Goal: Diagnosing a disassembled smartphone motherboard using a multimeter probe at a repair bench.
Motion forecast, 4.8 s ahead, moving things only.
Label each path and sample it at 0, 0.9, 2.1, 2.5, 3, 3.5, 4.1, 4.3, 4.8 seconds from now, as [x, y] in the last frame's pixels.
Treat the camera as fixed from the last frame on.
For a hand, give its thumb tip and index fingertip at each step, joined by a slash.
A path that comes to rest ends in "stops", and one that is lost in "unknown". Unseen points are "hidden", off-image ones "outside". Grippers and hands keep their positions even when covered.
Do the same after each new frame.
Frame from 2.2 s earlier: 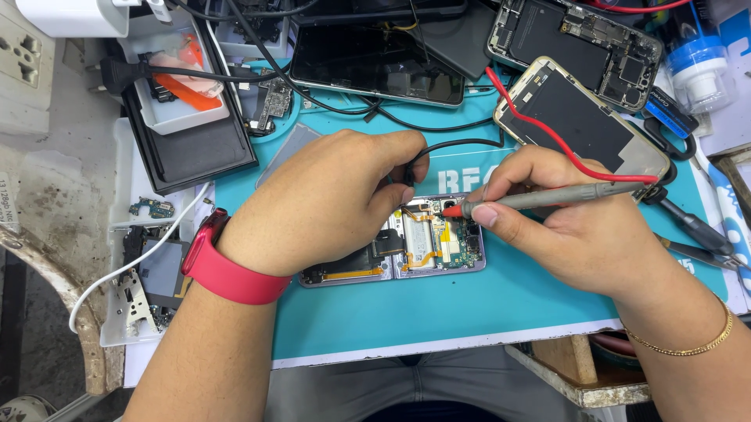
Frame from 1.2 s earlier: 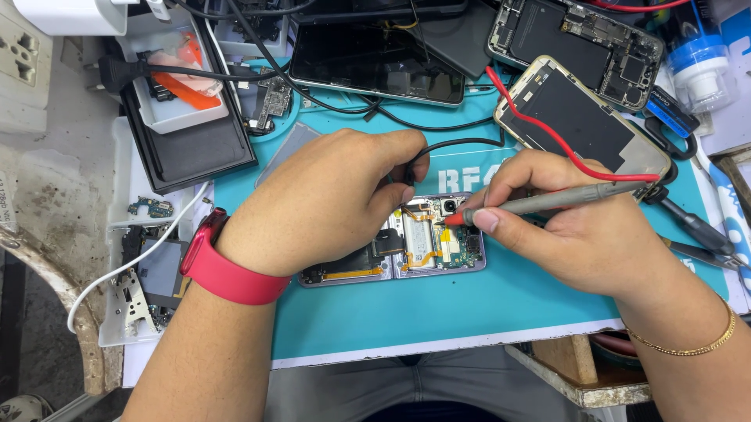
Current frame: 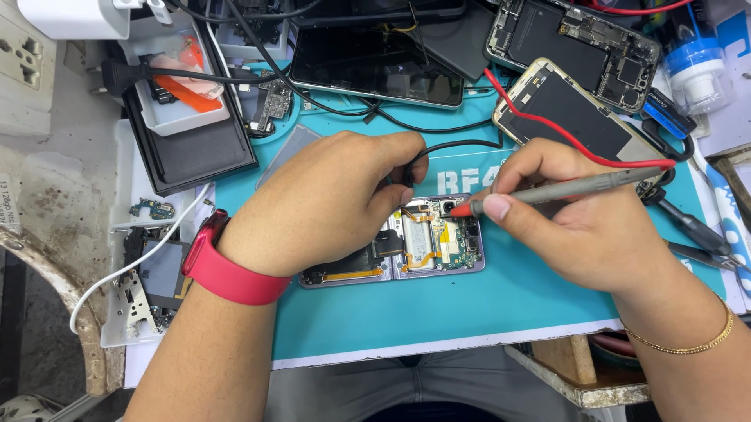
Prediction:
grey and red multimeter probe: [549, 192] [543, 197] [551, 184] [538, 193] [531, 195] [542, 156] [521, 156] [520, 156] [512, 150]
right hand: [487, 201]/[502, 201] [484, 204]/[496, 203] [499, 190]/[503, 187] [489, 198]/[497, 194] [483, 202]/[486, 199] [507, 162]/[497, 171] [482, 164]/[480, 180] [482, 164]/[478, 180] [479, 156]/[479, 173]

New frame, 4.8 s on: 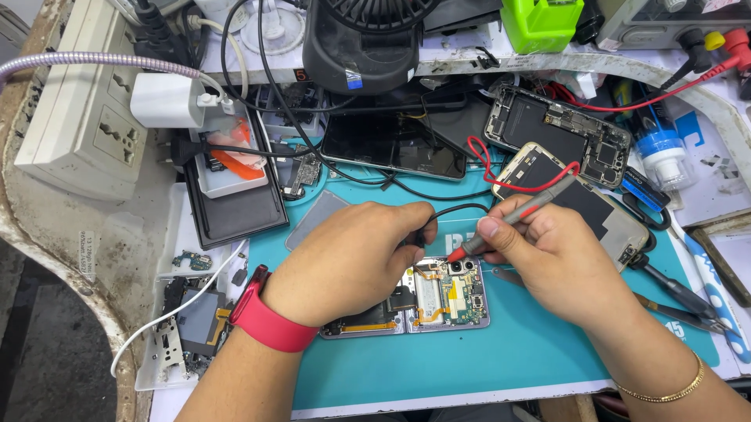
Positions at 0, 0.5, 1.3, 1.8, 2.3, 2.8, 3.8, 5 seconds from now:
grey and red multimeter probe: [510, 218] [511, 216] [508, 218] [526, 254] [534, 252] [521, 265] stops
right hand: [482, 222]/[482, 236] [484, 218]/[482, 234] [482, 218]/[482, 237] [485, 268]/[496, 267] [496, 268]/[513, 270] [486, 284]/[501, 282] [484, 290]/[492, 283] [492, 279]/[500, 274]

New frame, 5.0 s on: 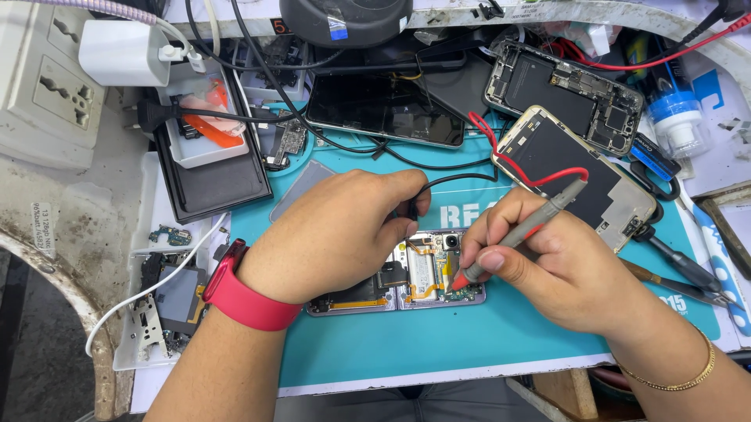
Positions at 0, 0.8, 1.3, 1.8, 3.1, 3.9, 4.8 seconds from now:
grey and red multimeter probe: [518, 234] [528, 233] [528, 226] [502, 229] [499, 240] stops
right hand: [487, 252]/[495, 246] [497, 252]/[503, 247] [484, 273]/[489, 222] [476, 273]/[467, 258] [468, 280]/[463, 266] stops

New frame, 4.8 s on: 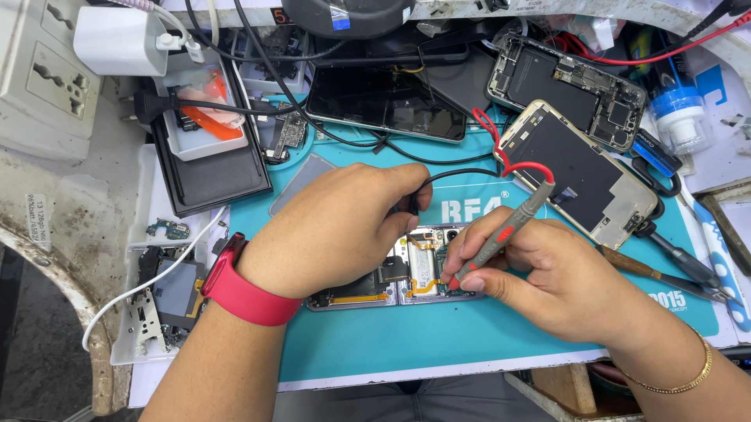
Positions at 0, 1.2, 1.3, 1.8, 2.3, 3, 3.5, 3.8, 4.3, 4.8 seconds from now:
grey and red multimeter probe: [500, 236] [499, 237] [499, 240] [563, 243] [547, 246] [539, 248] [539, 249] [538, 246] [538, 247] [543, 240]
left hand: [402, 215]/[411, 215] [404, 218]/[411, 216] [404, 218]/[410, 216] [403, 218]/[410, 215] [404, 218]/[411, 215] [403, 217]/[410, 214] [418, 224]/[419, 222] [414, 219]/[418, 221] [406, 219]/[417, 218] [448, 206]/[450, 214]
right hand: [469, 277]/[463, 262] [467, 279]/[462, 267] [467, 280]/[461, 268] [487, 278]/[521, 266] [479, 273]/[508, 270] [476, 275]/[503, 270] [474, 277]/[501, 271] [475, 276]/[502, 269] [476, 276]/[499, 270] [485, 270]/[503, 267]

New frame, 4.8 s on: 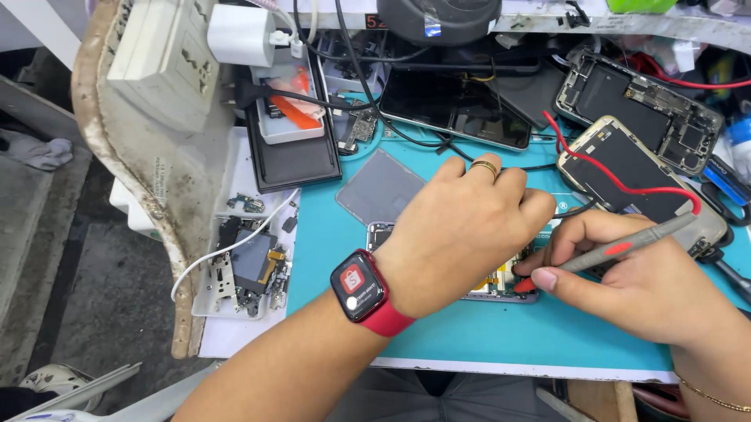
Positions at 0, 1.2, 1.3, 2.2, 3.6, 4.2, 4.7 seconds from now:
left hand: [509, 210]/[513, 217] [467, 226]/[467, 216] stops
right hand: [538, 277]/[558, 276] [533, 272]/[550, 274] [533, 271]/[551, 273] [530, 278]/[546, 276] [530, 280]/[537, 276] stops

